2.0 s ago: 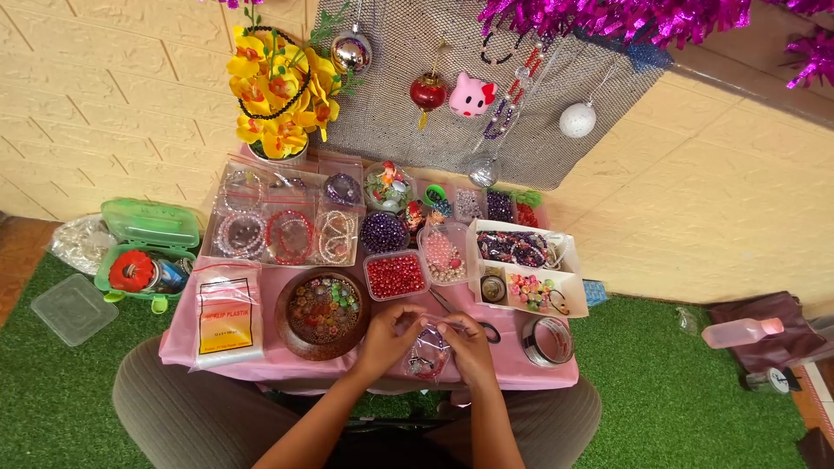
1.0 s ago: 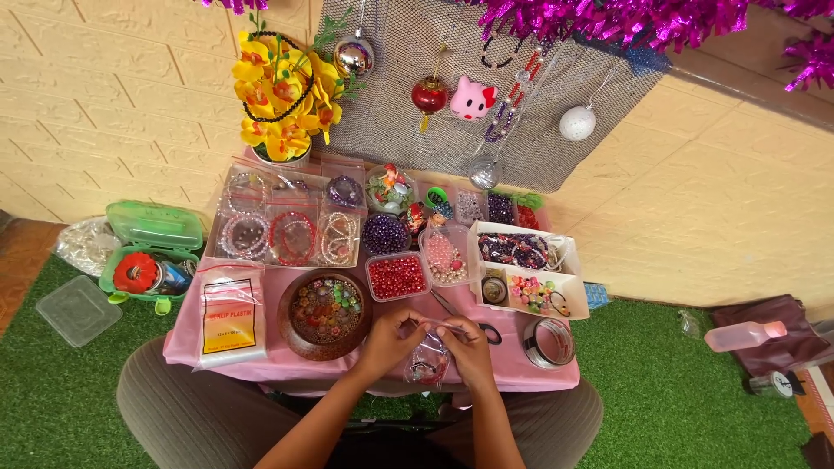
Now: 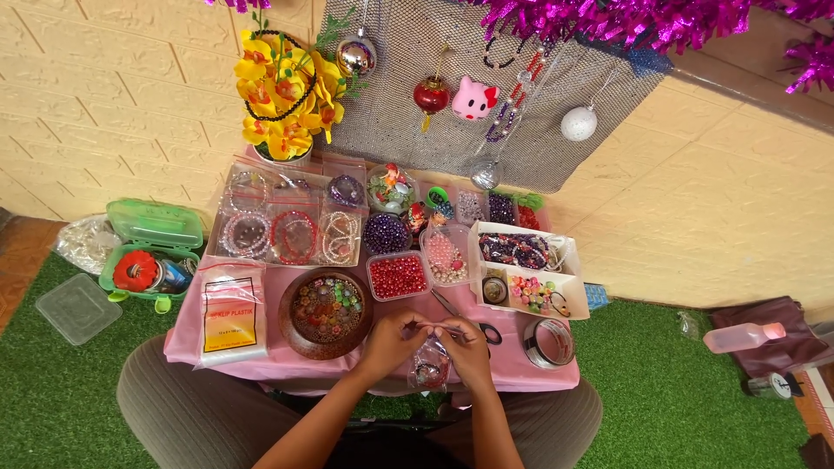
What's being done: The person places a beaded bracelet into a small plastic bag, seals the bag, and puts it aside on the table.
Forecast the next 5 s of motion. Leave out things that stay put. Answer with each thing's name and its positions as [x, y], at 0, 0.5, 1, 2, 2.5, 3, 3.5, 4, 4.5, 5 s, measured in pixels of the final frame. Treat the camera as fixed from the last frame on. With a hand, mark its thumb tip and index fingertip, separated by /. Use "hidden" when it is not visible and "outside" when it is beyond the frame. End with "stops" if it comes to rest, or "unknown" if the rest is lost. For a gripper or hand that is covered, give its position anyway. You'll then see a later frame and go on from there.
small zip bag with beaded bracelet: [430, 360] [431, 357] [436, 348] [437, 346] [439, 346] [441, 346] [455, 332] [456, 331] [453, 329] [396, 276]
left hand: [429, 332]/[433, 327] [430, 331]/[432, 328] [429, 324]/[424, 327] [428, 325]/[423, 326] [428, 323]/[422, 325] [429, 325]/[423, 326] [433, 340]/[437, 326] [429, 340]/[436, 329] [428, 336]/[434, 325] [365, 296]/[375, 282]
right hand: [436, 329]/[434, 326] [437, 330]/[437, 328] [453, 327]/[456, 327] [466, 323]/[467, 337] [468, 324]/[469, 336] [470, 323]/[469, 332] [489, 322]/[484, 327] [492, 324]/[487, 325] [492, 327]/[492, 323] [493, 323]/[484, 321]

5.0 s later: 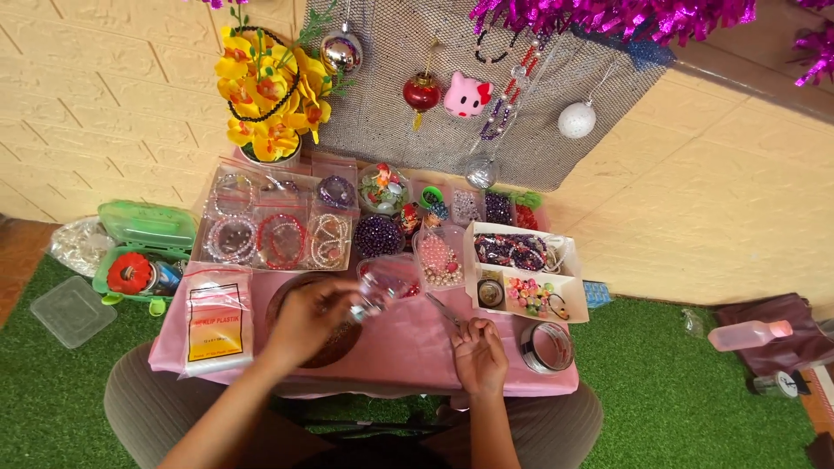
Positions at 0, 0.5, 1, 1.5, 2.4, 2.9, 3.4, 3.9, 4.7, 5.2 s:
small zip bag with beaded bracelet: [383, 283] [281, 225] stops
pack of zip bags with yellow label: [216, 322] [216, 322] [216, 322] [216, 322] [216, 322] [216, 322] [216, 322] [216, 322] [216, 322] [230, 311]
left hand: [353, 302]/[363, 288] [261, 233]/[260, 222] [262, 223]/[257, 198] [298, 233]/[287, 202] [305, 236]/[290, 194] [302, 239]/[302, 206] [309, 254]/[307, 226] [304, 313]/[286, 290] [232, 314]/[219, 299] [228, 323]/[232, 318]
right hand: [488, 328]/[478, 326] [484, 326]/[477, 322] [483, 326]/[477, 322] [480, 324]/[469, 321] [471, 325]/[461, 321] [455, 327]/[444, 325] [450, 327]/[438, 329] [429, 331]/[421, 333] stops

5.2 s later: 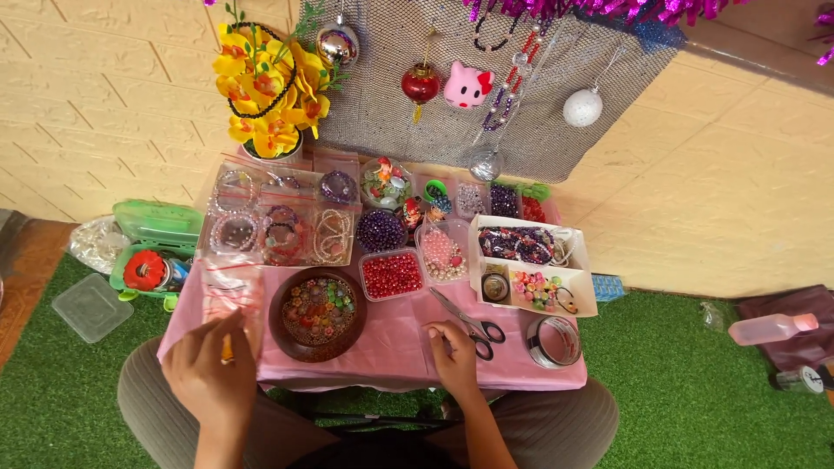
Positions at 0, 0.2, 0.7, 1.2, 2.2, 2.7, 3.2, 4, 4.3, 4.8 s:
pack of zip bags with yellow label: [231, 307] [306, 311] [409, 332] [415, 334] [294, 316] [225, 304] [231, 309] [230, 317] stops
empty clear zip bag: hidden hidden hidden [452, 328] [497, 317] [508, 324] [515, 326] [505, 325] [469, 316] [441, 299]
left hand: [230, 319]/[234, 314] [314, 333]/[307, 343] [413, 374]/[417, 368] [418, 369]/[418, 367] [316, 339]/[301, 345] [231, 309]/[239, 318] [248, 307]/[230, 280] [273, 316]/[268, 299] [417, 357]/[423, 327] [429, 286]/[436, 278]
right hand: [432, 331]/[423, 329] [437, 331]/[426, 328] [462, 337]/[455, 321] [474, 329]/[473, 328] [534, 336]/[535, 334] [535, 339]/[536, 338] [542, 340]/[543, 339] [507, 334]/[510, 331] [460, 338]/[462, 331] [437, 332]/[436, 327]

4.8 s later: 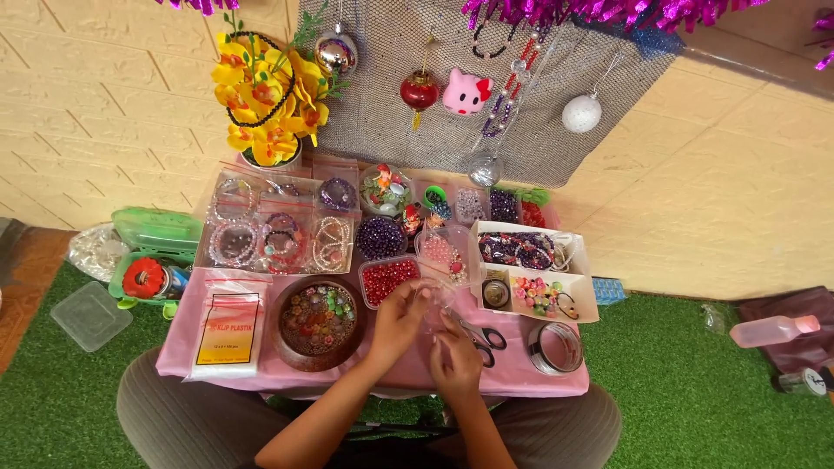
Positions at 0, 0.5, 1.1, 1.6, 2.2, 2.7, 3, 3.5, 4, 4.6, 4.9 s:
empty clear zip bag: [440, 306] [446, 294] [450, 312] [465, 318] [461, 307] [439, 306] [439, 308] [440, 309] [438, 309] [431, 306] [430, 304]
left hand: [429, 293]/[436, 284] [437, 289]/[441, 283] [440, 318]/[446, 315] [449, 337]/[446, 312] [448, 330]/[455, 313] [443, 320]/[451, 303] [441, 319]/[446, 309] [446, 327]/[446, 316] [441, 319]/[451, 312] [441, 315]/[443, 310] [442, 317]/[440, 313]
right hand: [437, 339]/[436, 334] [464, 331]/[468, 314] [461, 320]/[461, 313] [502, 309]/[505, 309] [488, 311]/[488, 310] [450, 319]/[451, 318] [451, 323]/[451, 317] [447, 323]/[445, 315] [453, 323]/[452, 320] [445, 324]/[449, 312] [449, 320]/[449, 311]

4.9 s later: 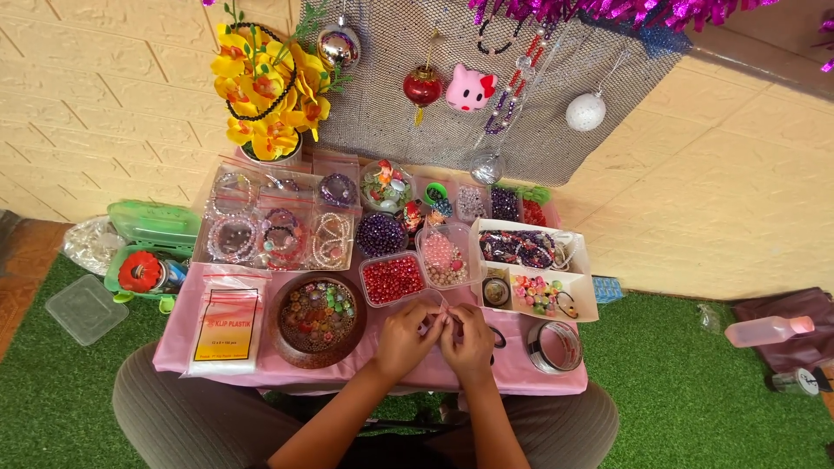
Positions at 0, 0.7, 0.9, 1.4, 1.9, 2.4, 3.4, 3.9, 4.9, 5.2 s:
left hand: [442, 316]/[440, 312] [436, 323]/[433, 319] [438, 323]/[433, 320] [439, 323]/[433, 322] [444, 327]/[436, 321] [441, 321]/[446, 314] [444, 319]/[440, 322] [440, 319]/[433, 325] stops

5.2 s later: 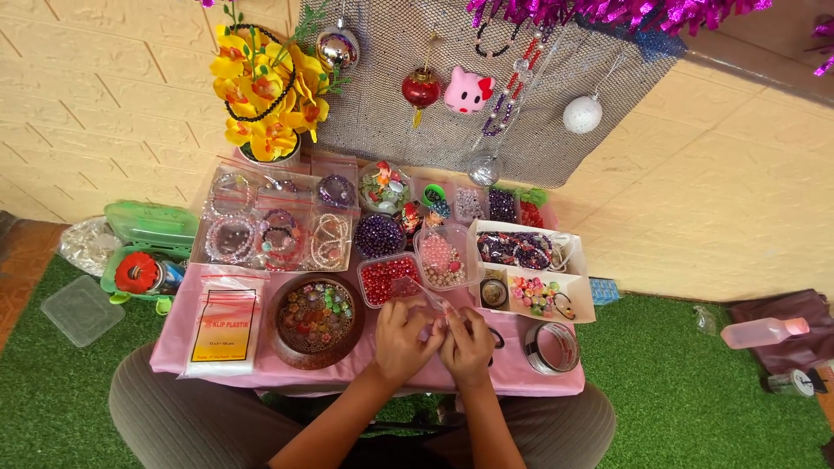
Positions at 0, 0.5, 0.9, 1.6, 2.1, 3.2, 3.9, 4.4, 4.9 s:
empty clear zip bag: [421, 297] [423, 300] [431, 305] [430, 303] [435, 304] [448, 320] [453, 323] [456, 326] [461, 328]
left hand: [435, 321]/[427, 327] [440, 324]/[431, 329] [441, 330]/[433, 334] [440, 333]/[432, 338] [448, 339]/[435, 339] [419, 325]/[412, 298] [423, 319]/[409, 327] [424, 321]/[426, 315] [427, 321]/[427, 318]
right hand: [454, 321]/[445, 308] [449, 322]/[443, 313] [454, 322]/[448, 300] [454, 322]/[451, 301] [456, 322]/[453, 301] [464, 335]/[452, 328] [470, 343]/[461, 334] [474, 342]/[478, 319] [486, 345]/[490, 321]

